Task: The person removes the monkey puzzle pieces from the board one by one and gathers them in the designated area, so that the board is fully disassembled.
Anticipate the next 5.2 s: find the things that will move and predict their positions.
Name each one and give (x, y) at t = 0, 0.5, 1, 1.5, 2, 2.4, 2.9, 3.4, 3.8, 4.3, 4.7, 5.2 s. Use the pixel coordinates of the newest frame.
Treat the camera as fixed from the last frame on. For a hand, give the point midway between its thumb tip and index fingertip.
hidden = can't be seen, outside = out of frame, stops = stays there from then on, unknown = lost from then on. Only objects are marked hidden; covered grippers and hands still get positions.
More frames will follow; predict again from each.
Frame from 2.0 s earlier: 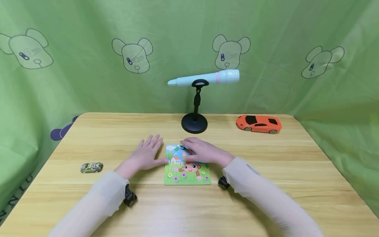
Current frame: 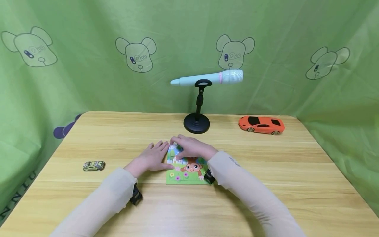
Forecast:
puzzle corner piece with sky and leaves: (175, 149) (180, 148) (211, 143) (225, 144) stops
right hand: (182, 150) (191, 143) (221, 138) (234, 139) (233, 140) (233, 139) (228, 134) (203, 142) (194, 150) (192, 153) (191, 153) (193, 149)

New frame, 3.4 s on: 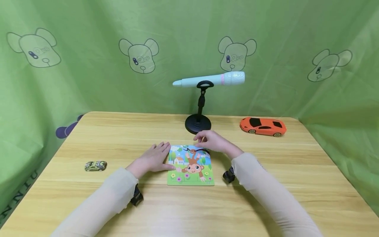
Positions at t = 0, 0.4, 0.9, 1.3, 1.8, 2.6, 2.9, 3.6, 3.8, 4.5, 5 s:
puzzle piece with monkey tail on branch: (189, 151) (189, 151) (189, 151) (188, 151) (189, 150) (200, 144) (222, 142) (247, 146) stops
right hand: (204, 143) (195, 151) (193, 154) (193, 154) (195, 150) (210, 140) (232, 137) (257, 141) (258, 141) (257, 141) (251, 134)

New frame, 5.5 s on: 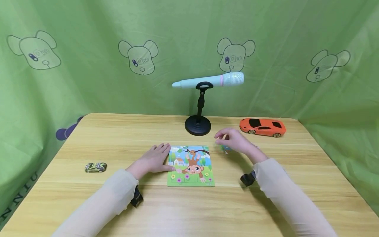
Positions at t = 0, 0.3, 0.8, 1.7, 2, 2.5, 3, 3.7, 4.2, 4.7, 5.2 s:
puzzle corner piece with dark branch: (203, 153) (203, 153) (202, 153) (202, 152) (202, 152) (202, 149) (222, 143) (269, 144) (275, 147) stops
right hand: (224, 140) (210, 150) (206, 158) (206, 155) (205, 153) (209, 147) (232, 140) (279, 140) (283, 143) (286, 143) (286, 139)

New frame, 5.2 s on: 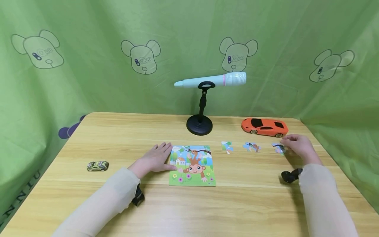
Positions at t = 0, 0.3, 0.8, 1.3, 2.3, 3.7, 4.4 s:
puzzle piece with house and fence: (178, 165) (178, 165) (178, 165) (178, 165) (179, 164) (211, 157) (234, 167)
right hand: (288, 140) (275, 132) (229, 136) (198, 157) (191, 164) (223, 152) (243, 161)

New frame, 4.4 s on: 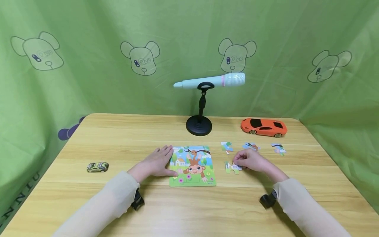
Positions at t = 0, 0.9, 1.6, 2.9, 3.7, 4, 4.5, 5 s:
puzzle piece with monkey face: (192, 166) (192, 166) (192, 166) (193, 165) (193, 165) (193, 164) (194, 161) (221, 161)
right hand: (243, 161) (230, 155) (202, 160) (200, 161) (201, 161) (201, 161) (203, 155) (232, 153)

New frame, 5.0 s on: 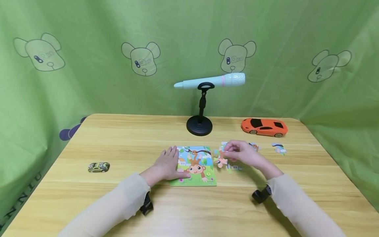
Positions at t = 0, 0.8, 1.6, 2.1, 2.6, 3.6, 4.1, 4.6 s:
puzzle piece with monkey face: (221, 161) (260, 168) stops
right hand: (232, 153) (270, 162) (267, 153) (235, 151) (214, 162) (212, 163) stops

